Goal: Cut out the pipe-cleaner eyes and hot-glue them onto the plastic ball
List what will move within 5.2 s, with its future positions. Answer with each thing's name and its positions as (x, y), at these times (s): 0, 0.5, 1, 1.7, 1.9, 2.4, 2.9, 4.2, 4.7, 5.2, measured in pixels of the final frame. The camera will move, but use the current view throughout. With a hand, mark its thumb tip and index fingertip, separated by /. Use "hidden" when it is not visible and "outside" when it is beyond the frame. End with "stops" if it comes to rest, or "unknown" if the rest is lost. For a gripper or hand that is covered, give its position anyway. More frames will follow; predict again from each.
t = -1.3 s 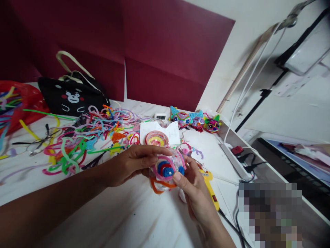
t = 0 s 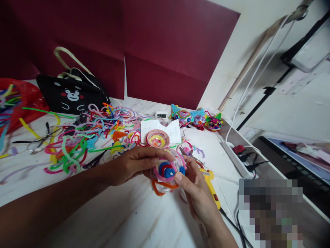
clear plastic ball with pipe-cleaner eyes: (169, 171) (169, 168) (169, 168) (170, 166) (170, 166) (169, 167) (169, 166) (171, 163) (172, 162) (183, 157)
left hand: (164, 161)/(173, 160) (163, 161)/(172, 158) (163, 161)/(172, 159) (163, 161)/(171, 162) (162, 162)/(170, 163) (161, 162)/(169, 164) (156, 160)/(170, 144) (159, 159)/(162, 153) (160, 157)/(163, 158) (173, 149)/(174, 146)
right hand: (176, 173)/(179, 157) (176, 173)/(181, 155) (176, 173)/(181, 155) (173, 175)/(183, 156) (172, 176)/(183, 155) (170, 176)/(183, 155) (168, 175)/(183, 155) (167, 176)/(189, 156) (167, 175)/(190, 157) (177, 168)/(201, 155)

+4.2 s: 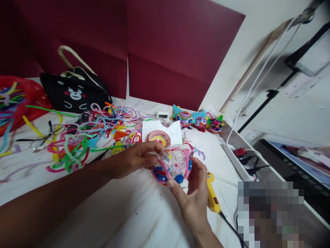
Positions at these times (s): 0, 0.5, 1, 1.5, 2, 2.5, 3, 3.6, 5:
clear plastic ball with pipe-cleaner eyes: (173, 165) (173, 164) (185, 160) (187, 156) (186, 156) (187, 156) (188, 154) stops
left hand: (161, 161)/(164, 155) (163, 160)/(165, 160) (175, 152)/(177, 149) (178, 150)/(179, 147) (177, 149)/(180, 145) (177, 148)/(179, 142) (177, 146)/(179, 148) (177, 148)/(180, 147) (179, 164)/(189, 144)
right hand: (169, 178)/(191, 158) (169, 177)/(191, 160) (179, 171)/(203, 158) (181, 168)/(205, 156) (179, 169)/(203, 154) (180, 168)/(204, 154) (183, 166)/(205, 155) stops

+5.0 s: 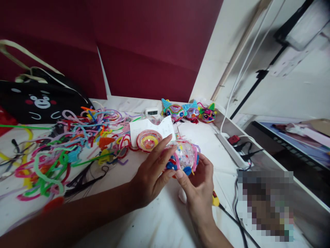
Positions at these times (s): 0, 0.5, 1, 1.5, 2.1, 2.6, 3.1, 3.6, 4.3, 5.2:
clear plastic ball with pipe-cleaner eyes: (182, 158) (180, 158) (180, 157) (179, 155) (176, 154) (168, 144) (160, 137) (160, 135) (156, 135) (154, 135)
yellow hot glue gun: (215, 198) (215, 198) (215, 198) (215, 198) (215, 198) (215, 198) (215, 198) (215, 198) (205, 176) (205, 182)
left hand: (170, 170)/(178, 147) (169, 168)/(177, 147) (169, 165)/(176, 146) (167, 161)/(175, 143) (166, 161)/(173, 143) (160, 151)/(164, 130) (151, 141)/(152, 120) (152, 138)/(150, 118) (149, 135)/(151, 118) (146, 129)/(149, 114)
right hand: (178, 171)/(196, 154) (178, 169)/(194, 154) (174, 170)/(194, 152) (173, 171)/(194, 152) (170, 169)/(190, 151) (167, 163)/(190, 138) (179, 167)/(189, 145) (227, 193)/(224, 190) (215, 190)/(212, 187) unknown

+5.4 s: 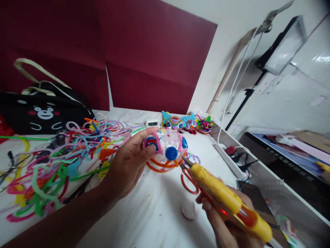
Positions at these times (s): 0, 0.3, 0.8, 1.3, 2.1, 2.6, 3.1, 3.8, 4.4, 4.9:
clear plastic ball with pipe-cleaner eyes: (166, 148) (166, 149) (167, 150) (168, 150) (167, 150) (166, 150) (164, 148) (169, 153) (173, 158) (175, 160)
yellow hot glue gun: (216, 193) (219, 197) (213, 198) (210, 200) (208, 200) (216, 201) (217, 190) (187, 197) stops
left hand: (158, 144)/(158, 130) (159, 145)/(160, 131) (160, 145)/(159, 132) (162, 147)/(161, 133) (160, 144)/(158, 132) (160, 144)/(160, 132) (157, 142)/(157, 130) (161, 147)/(162, 134) (168, 155)/(169, 139) (167, 158)/(169, 142)

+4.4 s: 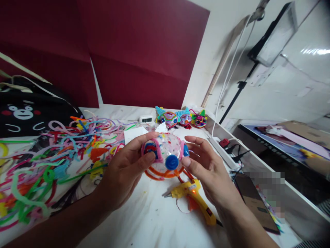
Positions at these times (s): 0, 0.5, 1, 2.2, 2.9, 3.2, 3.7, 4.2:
clear plastic ball with pipe-cleaner eyes: (165, 154) (167, 156) (169, 158) stops
left hand: (159, 152)/(160, 135) (158, 155)/(160, 138) (157, 160)/(161, 140) (159, 165)/(162, 142) (158, 166)/(166, 143) (156, 168)/(165, 144) stops
right hand: (181, 157)/(186, 140) (179, 161)/(190, 142) (181, 166)/(193, 145) (181, 173)/(195, 149) (180, 172)/(195, 148) (180, 171)/(195, 148) (179, 171)/(193, 148) (179, 172)/(192, 148)

